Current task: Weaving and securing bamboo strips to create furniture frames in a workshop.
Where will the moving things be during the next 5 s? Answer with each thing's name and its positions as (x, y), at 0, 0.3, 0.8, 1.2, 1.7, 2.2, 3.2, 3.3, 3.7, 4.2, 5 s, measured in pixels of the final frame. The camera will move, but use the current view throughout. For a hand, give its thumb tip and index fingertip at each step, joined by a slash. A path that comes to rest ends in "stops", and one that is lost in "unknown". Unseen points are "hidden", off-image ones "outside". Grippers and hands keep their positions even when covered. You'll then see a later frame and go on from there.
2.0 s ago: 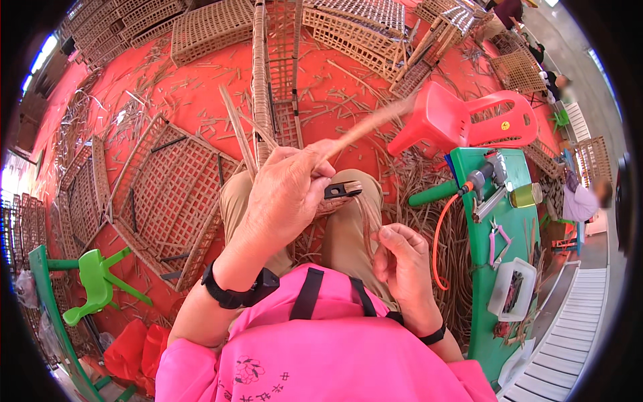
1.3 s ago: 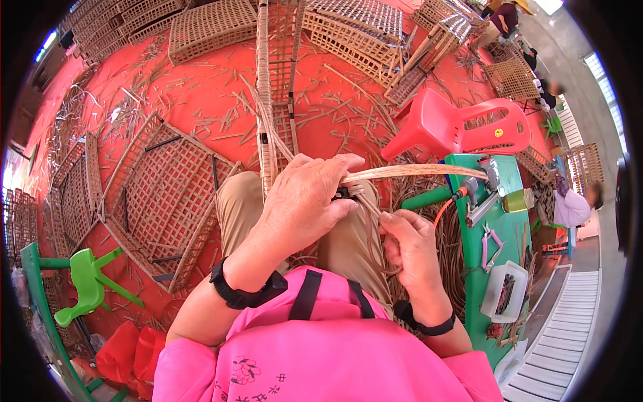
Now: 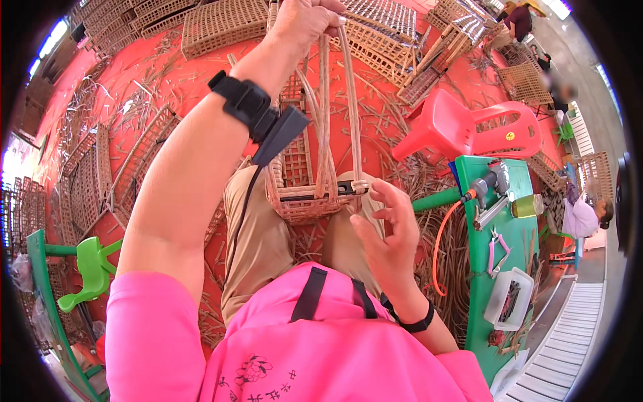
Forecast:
woven bamboo furniture frame: (293, 126) (299, 116) (293, 103) (296, 94) (296, 94) (295, 86) (300, 101) (300, 101) (300, 100) (314, 110) (309, 100)
thin bamboo strip: (353, 100) (339, 103) (329, 142) (341, 122) (353, 104) (328, 111) hidden hidden hidden (322, 213) (319, 175)
left hand: (344, 13)/(341, 14) (328, 28)/(324, 22) (341, 146)/(308, 149) (364, 156)/(352, 168) (375, 143)/(359, 155) (355, 148)/(339, 160) (287, 55)/(275, 46) (277, 51)/(258, 35) (285, 49)/(269, 41) (288, 61)/(281, 46) (296, 55)/(289, 26)
right hand: (356, 220)/(379, 183) (357, 214)/(372, 188) (341, 223)/(352, 189) (337, 220)/(351, 183) (331, 210)/(346, 182) (326, 211)/(331, 195) (345, 209)/(339, 209) (342, 207)/(328, 215) (324, 186)/(303, 200) (342, 229)/(332, 232) (347, 199)/(328, 203)

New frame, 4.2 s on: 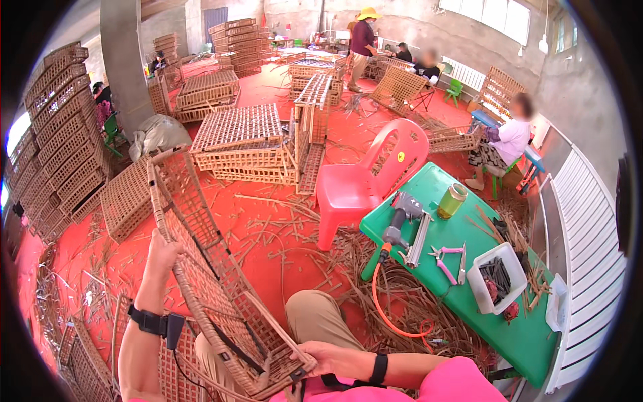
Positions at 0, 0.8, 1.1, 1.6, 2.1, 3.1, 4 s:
woven bamboo furniture frame: (216, 276) (211, 268) (215, 282) (215, 266) (201, 260) (215, 288) (219, 292)
thin bamboo strip: (284, 337) (266, 308) (262, 303) (262, 306) (256, 310) (265, 311) (268, 309)
pink-handled snips: (448, 262) (448, 262) (448, 262) (448, 262) (448, 262) (375, 297) (321, 348)
left hand: (180, 243)/(169, 232) (180, 240)/(163, 218) (177, 239)/(162, 219) (190, 248)/(165, 234) (283, 334)/(273, 327) (285, 333)/(288, 336) (287, 332)/(284, 338)
right hand: (292, 350)/(287, 355) (289, 321)/(278, 331) (304, 330)/(293, 344) (326, 339)/(316, 341) (423, 270)/(425, 260) (405, 305)/(402, 300) (329, 358)/(327, 358)

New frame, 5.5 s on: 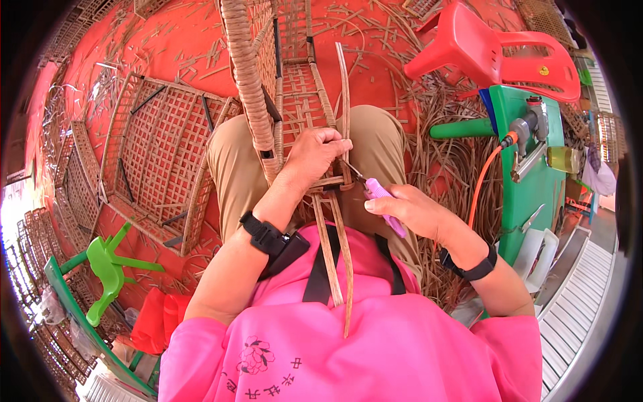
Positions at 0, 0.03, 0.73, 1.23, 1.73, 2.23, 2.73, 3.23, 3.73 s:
woven bamboo furniture frame: (279, 75) (280, 75) (278, 77) (278, 76) (277, 73) (280, 75) (289, 73) (289, 19) (280, 32)
thin bamboo strip: (346, 106) (346, 106) (355, 97) (359, 90) (363, 84) (364, 82) (321, 73) hidden hidden
pink-handled snips: (378, 196) (378, 196) (377, 191) (375, 188) (373, 189) (376, 188) (386, 190) (541, 191) (534, 183)
left hand: (348, 145)/(343, 152) (348, 145)/(343, 152) (352, 143)/(346, 149) (353, 141)/(347, 141) (355, 141)/(348, 140) (357, 143)/(346, 142) (344, 113)/(345, 112) (338, 164)/(335, 155) (331, 185)/(329, 172)
right hand: (369, 202)/(388, 219) (369, 201)/(388, 218) (375, 218)/(383, 207) (371, 214)/(386, 208) (357, 212)/(388, 219) (362, 217)/(394, 215) (372, 206)/(383, 208) (543, 173)/(544, 181) (524, 212)/(526, 214)

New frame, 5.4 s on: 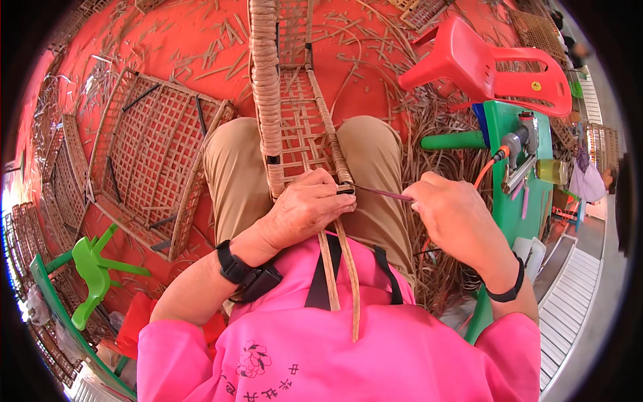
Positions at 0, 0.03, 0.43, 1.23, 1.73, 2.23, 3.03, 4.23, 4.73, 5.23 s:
woven bamboo furniture frame: (286, 85) (285, 86) (288, 88) (289, 85) (287, 70) (278, 59) (280, 57) (277, 58) (307, 67) outside
slim metal weaving knife: (392, 195) (391, 195) (364, 209) (373, 201) (390, 197) (401, 198) (399, 207) (526, 215) (514, 219) (531, 233)
left hand: (345, 212)/(351, 200) (345, 212)/(350, 200) (345, 210)/(350, 199) (345, 193)/(344, 188) (343, 178)/(338, 186) (332, 178)/(321, 177) (339, 185)/(330, 179) (346, 175)/(332, 177) (293, 93)/(241, 52) outside
right hand: (419, 207)/(416, 202) (416, 209)/(415, 204) (386, 246)/(386, 240) (393, 211)/(393, 208) (404, 199)/(394, 194) (405, 194)/(395, 188) (398, 205)/(393, 204) (513, 219)/(519, 204) (506, 223)/(514, 221) (442, 155)/(452, 131)

